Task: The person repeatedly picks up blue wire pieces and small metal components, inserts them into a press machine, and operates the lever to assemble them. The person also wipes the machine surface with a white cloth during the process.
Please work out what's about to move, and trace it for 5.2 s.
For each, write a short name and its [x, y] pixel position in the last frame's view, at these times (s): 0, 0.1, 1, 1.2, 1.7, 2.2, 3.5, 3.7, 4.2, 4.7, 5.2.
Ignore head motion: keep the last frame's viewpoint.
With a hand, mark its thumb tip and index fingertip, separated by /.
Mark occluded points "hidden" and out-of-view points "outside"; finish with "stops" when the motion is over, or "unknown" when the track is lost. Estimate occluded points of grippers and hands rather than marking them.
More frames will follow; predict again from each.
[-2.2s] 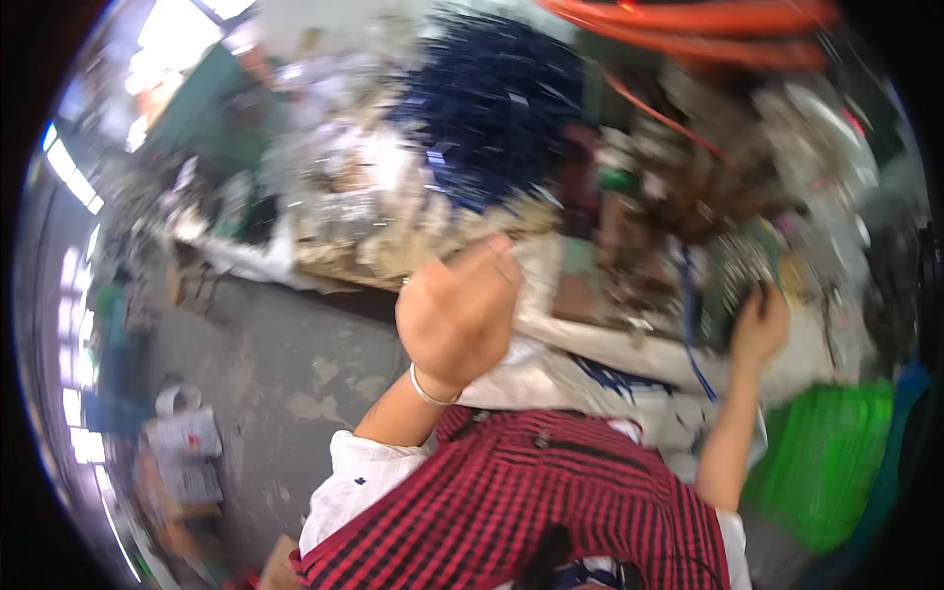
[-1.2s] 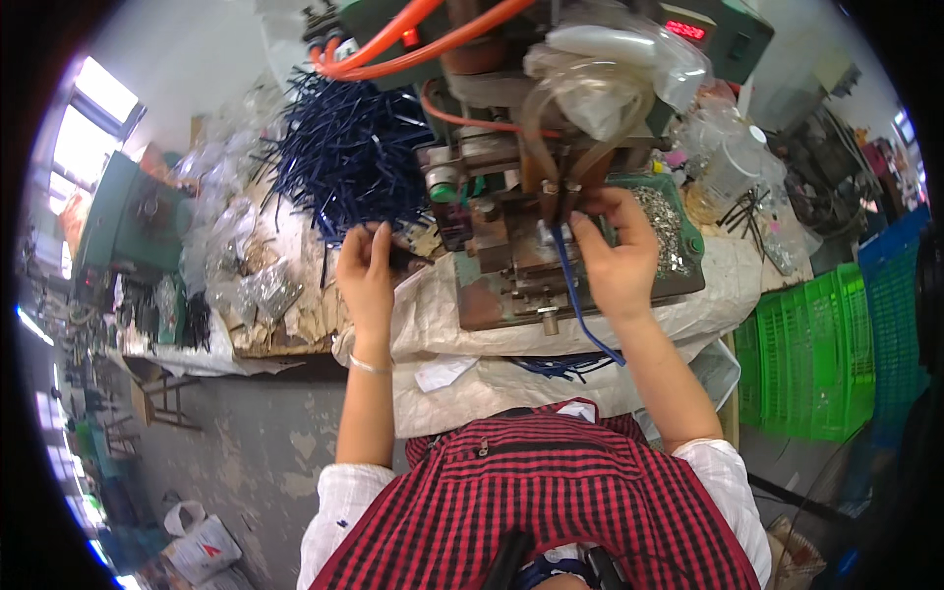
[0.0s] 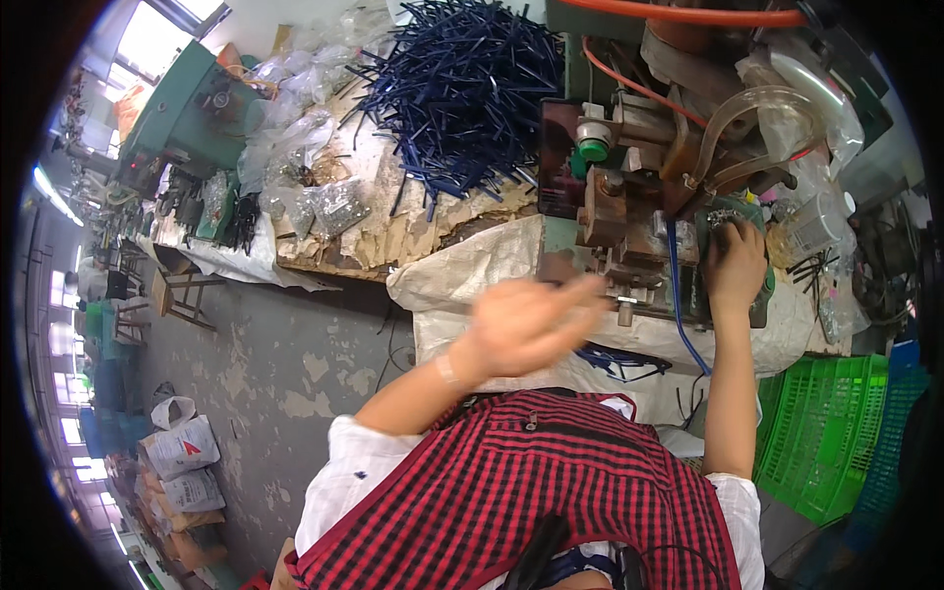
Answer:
blue strip: hidden hidden [479, 194] [475, 177] [672, 305] [677, 303] [659, 293] hidden hidden hidden hidden
blue strip: hidden hidden hidden hidden hidden hidden [568, 223] [664, 302] [678, 299] stops
left hand: [576, 306]/[588, 292] [457, 258]/[459, 246] [467, 178]/[482, 174] [462, 164]/[481, 165] [670, 304]/[683, 296] [613, 321]/[627, 302] [567, 210]/[566, 203] [640, 313]/[654, 307] [662, 323]/[679, 312] [442, 141]/[439, 137] [488, 148]/[485, 135]
right hand: [722, 236]/[730, 227] [745, 259]/[751, 253] [691, 222]/[708, 199] [680, 220]/[703, 192] [728, 260]/[740, 246] [731, 241]/[735, 230] [679, 215]/[698, 181] [689, 234]/[705, 190] [731, 253]/[738, 249] [737, 245]/[739, 234] [736, 277]/[739, 262]

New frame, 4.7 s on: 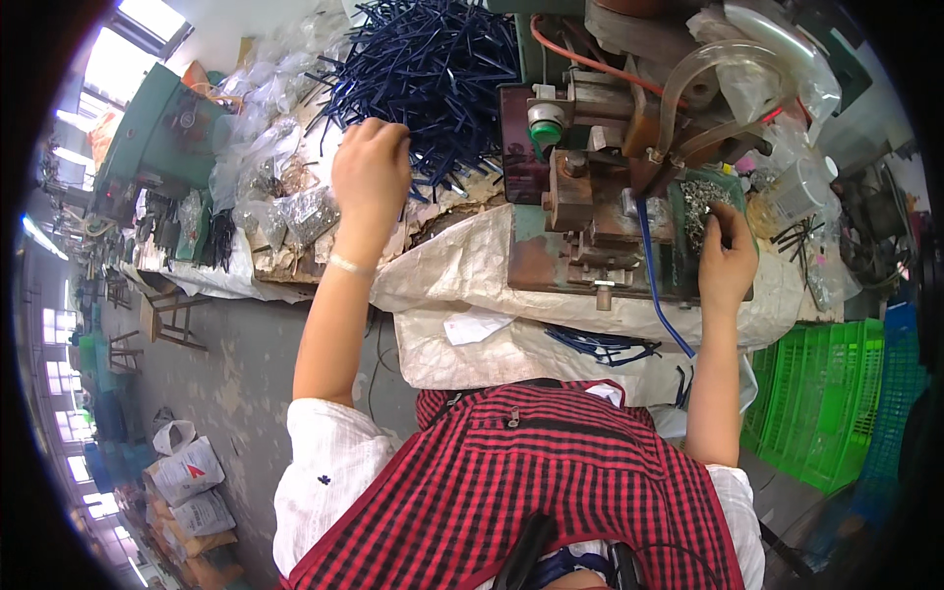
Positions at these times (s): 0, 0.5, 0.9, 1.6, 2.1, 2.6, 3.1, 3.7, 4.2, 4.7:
blue strip: hidden [434, 136] [450, 161] [644, 278] [643, 285] [643, 285] [643, 285] hidden hidden hidden
blue strip: hidden hidden hidden hidden hidden hidden [453, 182] [628, 280] [645, 292] [645, 292]
left hand: [403, 141]/[400, 137] [451, 143]/[446, 130] [462, 163]/[464, 168] [640, 285]/[653, 281] [413, 158]/[410, 153] [407, 199]/[408, 198] [459, 179]/[460, 182] [645, 279]/[652, 276] [485, 222]/[491, 213] [405, 190]/[405, 191]
right hand: [715, 220]/[716, 209] [716, 253]/[718, 237] [651, 198]/[671, 169] [705, 231]/[711, 227] [727, 212]/[722, 204] [738, 272]/[738, 261] [652, 195]/[660, 164] [708, 239]/[718, 229] [717, 227]/[719, 220] [738, 266]/[742, 256]

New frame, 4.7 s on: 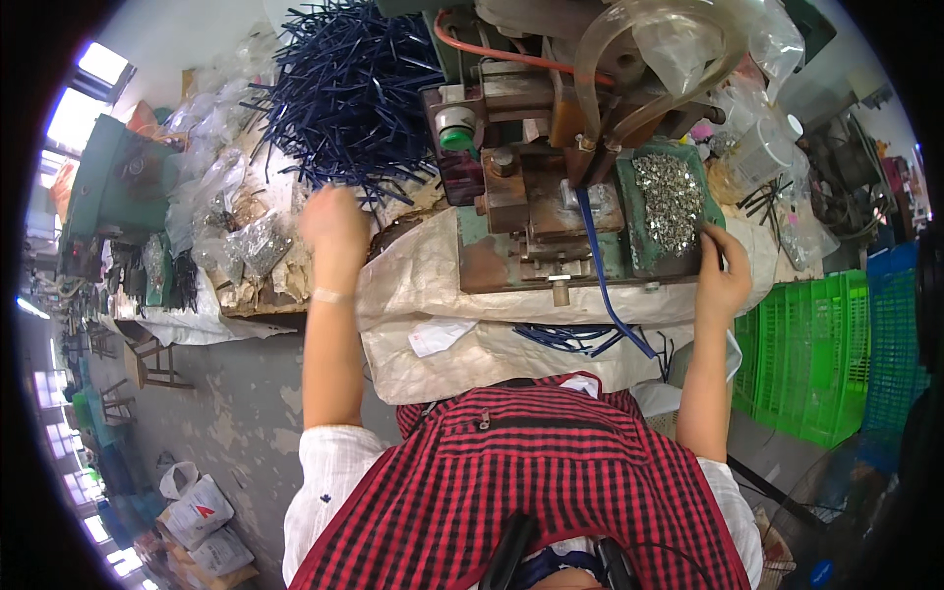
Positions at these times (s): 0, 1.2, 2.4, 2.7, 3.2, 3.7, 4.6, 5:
blue strip: hidden hidden hidden [387, 186] [599, 283] [604, 277] [604, 277] [600, 267]
left hand: [353, 201]/[354, 201] [601, 268]/[606, 267] [368, 160]/[363, 146] [401, 188]/[402, 199] [596, 282]/[603, 275] [561, 306]/[580, 285] [360, 150]/[360, 137] [379, 164]/[381, 163]
right hand: [707, 240]/[710, 229] [666, 214]/[677, 201] [684, 230]/[686, 211] [599, 185]/[619, 153] [651, 205]/[658, 179] [664, 194]/[664, 181] [665, 215]/[666, 196] [598, 178]/[614, 145]

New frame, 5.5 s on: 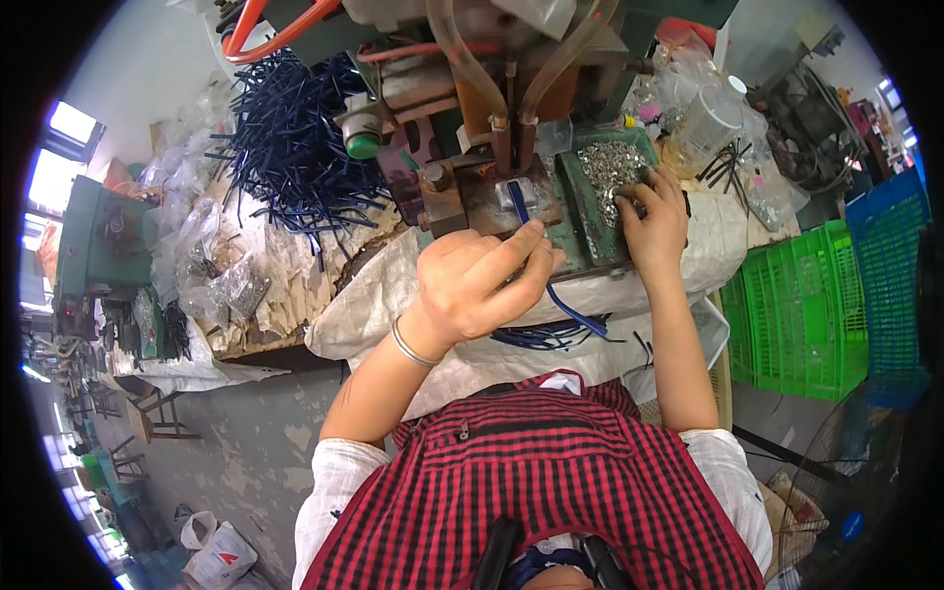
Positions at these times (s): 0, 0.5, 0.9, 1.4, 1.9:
blue strip: hidden hidden hidden [357, 222] [524, 288]
left hand: [545, 257]/[546, 252] [301, 247]/[300, 235] [326, 229]/[330, 218] [368, 213]/[367, 214] [526, 284]/[520, 278]
right hand: [626, 199]/[631, 180] [661, 183]/[655, 180] [649, 202]/[651, 193] [531, 181]/[540, 152] [563, 196]/[568, 151]

